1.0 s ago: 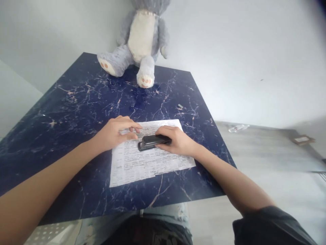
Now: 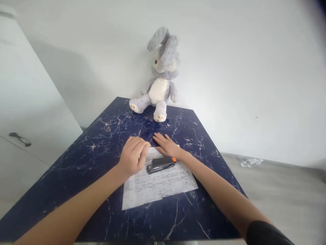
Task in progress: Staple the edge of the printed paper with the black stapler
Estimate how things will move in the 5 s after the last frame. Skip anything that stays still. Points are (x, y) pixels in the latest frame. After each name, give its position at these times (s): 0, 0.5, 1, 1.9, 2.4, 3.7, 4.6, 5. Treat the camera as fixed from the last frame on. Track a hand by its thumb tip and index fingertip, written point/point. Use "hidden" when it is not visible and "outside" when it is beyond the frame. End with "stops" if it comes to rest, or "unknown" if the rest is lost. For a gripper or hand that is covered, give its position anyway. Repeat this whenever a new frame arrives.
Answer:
black stapler: (161, 165) (161, 165) (161, 165) (195, 149) (193, 153) (193, 154) (193, 153) (200, 149)
printed paper: (158, 179) (158, 179) (158, 179) (163, 159) (159, 160) (158, 161) stops
left hand: (146, 146)/(150, 149) (137, 141)/(142, 146) (156, 154)/(158, 147) (147, 145)/(152, 143) (156, 158)/(160, 152) (162, 172)/(168, 160) stops
right hand: (156, 149)/(153, 138) (139, 151)/(133, 141) (181, 143)/(175, 140) (196, 154)/(198, 153) (196, 158)/(193, 155) (191, 160)/(189, 157) (187, 146)/(188, 155) (200, 152)/(201, 149)

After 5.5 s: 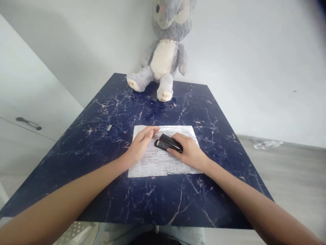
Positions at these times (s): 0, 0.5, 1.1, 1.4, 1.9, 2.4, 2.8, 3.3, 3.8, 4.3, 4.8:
black stapler: (169, 144) (169, 145) (166, 137) (166, 138) (173, 142) (170, 141) stops
strip of staples: (109, 127) (109, 127) (109, 127) (109, 127) (109, 127) (109, 127) (119, 128) (132, 128) (146, 128) hidden hidden
left hand: (153, 128)/(160, 130) (151, 126)/(158, 130) (148, 123)/(156, 128) (155, 130)/(157, 129) (160, 144)/(164, 136) (167, 159)/(162, 156) (124, 122)/(119, 117) (116, 130)/(119, 124) (146, 127)/(148, 133) (155, 136)/(158, 136) (155, 137)/(159, 136)
right hand: (168, 149)/(171, 146) (183, 152)/(175, 145) (180, 145)/(166, 138) (178, 145)/(163, 141) (172, 148)/(170, 136) (178, 157)/(171, 157) (206, 120)/(206, 124) (192, 129)/(187, 126) (174, 148)/(174, 143) stops

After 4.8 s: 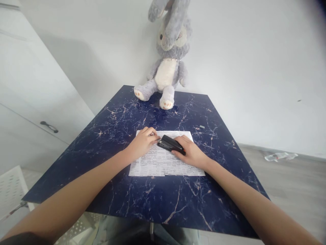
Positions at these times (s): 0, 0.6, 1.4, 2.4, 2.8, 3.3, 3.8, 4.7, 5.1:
black stapler: (171, 145) (171, 144) (168, 150) (180, 145) (200, 135) (198, 144) stops
printed paper: (166, 154) (166, 154) (166, 154) (166, 154) (159, 151) (157, 150) stops
left hand: (157, 140)/(160, 139) (150, 139)/(154, 136) (156, 145)/(159, 145) (157, 143)/(156, 132) (148, 134)/(151, 135) (144, 134)/(149, 135) (147, 134)/(151, 135) stops
right hand: (173, 150)/(174, 148) (173, 150)/(175, 147) (169, 153)/(169, 149) (179, 148)/(183, 144) (199, 139)/(201, 137) (193, 148)/(194, 144) (193, 135)/(193, 144) (188, 137)/(193, 146) (186, 139)/(188, 143)

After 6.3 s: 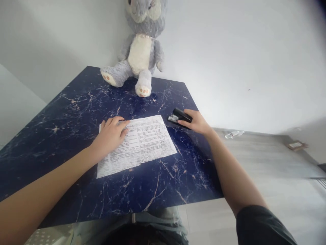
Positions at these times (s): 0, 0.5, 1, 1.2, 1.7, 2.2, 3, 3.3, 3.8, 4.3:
black stapler: (180, 118) (156, 138) (173, 135) (178, 141) (178, 141) (178, 141) (178, 141) (147, 142) (147, 142) (150, 138)
printed paper: (135, 144) (144, 148) (161, 149) (131, 150) stops
left hand: (127, 129)/(130, 123) (124, 125)/(127, 118) (123, 126)/(127, 122) (123, 125)/(126, 119) (106, 119)/(117, 117) (71, 109)/(88, 107) (130, 131)/(135, 125) (130, 131)/(134, 125) (115, 113)/(126, 118) (120, 115)/(128, 118)
right hand: (178, 120)/(183, 120) (158, 143)/(162, 140) (173, 143)/(177, 138) (180, 124)/(177, 131) (155, 123)/(155, 113) (99, 127)/(91, 118) (148, 124)/(144, 115) (152, 145)/(150, 140) (155, 147)/(149, 141) (152, 143)/(146, 135)

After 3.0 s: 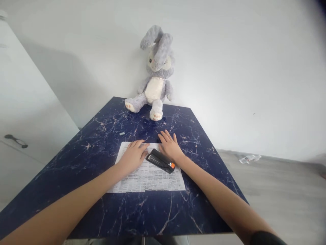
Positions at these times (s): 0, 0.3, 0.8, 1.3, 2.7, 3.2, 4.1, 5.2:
black stapler: (160, 161) (161, 161) (161, 161) (163, 157) (165, 151) (164, 154) (162, 155) (161, 156)
left hand: (146, 150)/(150, 145) (146, 150)/(150, 145) (137, 134)/(144, 138) (141, 136)/(147, 139) (151, 147)/(151, 148) (148, 143)/(150, 140) (157, 165)/(158, 162) (133, 135)/(138, 135)
right hand: (161, 144)/(158, 136) (167, 163)/(164, 159) (169, 166)/(163, 160) (166, 162)/(161, 155) (171, 158)/(160, 157) (166, 160)/(166, 155) (170, 167)/(163, 165) (191, 141)/(185, 139)

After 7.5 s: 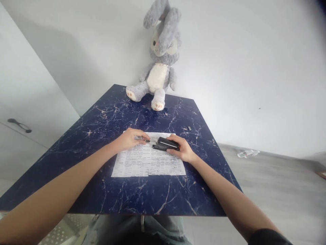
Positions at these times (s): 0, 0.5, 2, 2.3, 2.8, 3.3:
black stapler: (166, 144) (158, 151) (139, 149) (139, 149) (164, 153) (192, 134)
printed paper: (149, 155) (149, 155) (149, 155) (149, 155) (157, 157) (155, 150)
left hand: (147, 144)/(149, 140) (150, 153)/(153, 141) (125, 120)/(125, 123) (142, 130)/(143, 131) (146, 138)/(148, 137) (141, 132)/(143, 133)
right hand: (167, 150)/(165, 142) (159, 157)/(156, 148) (130, 137)/(127, 127) (160, 139)/(157, 131) (162, 158)/(164, 154) (191, 133)/(188, 128)

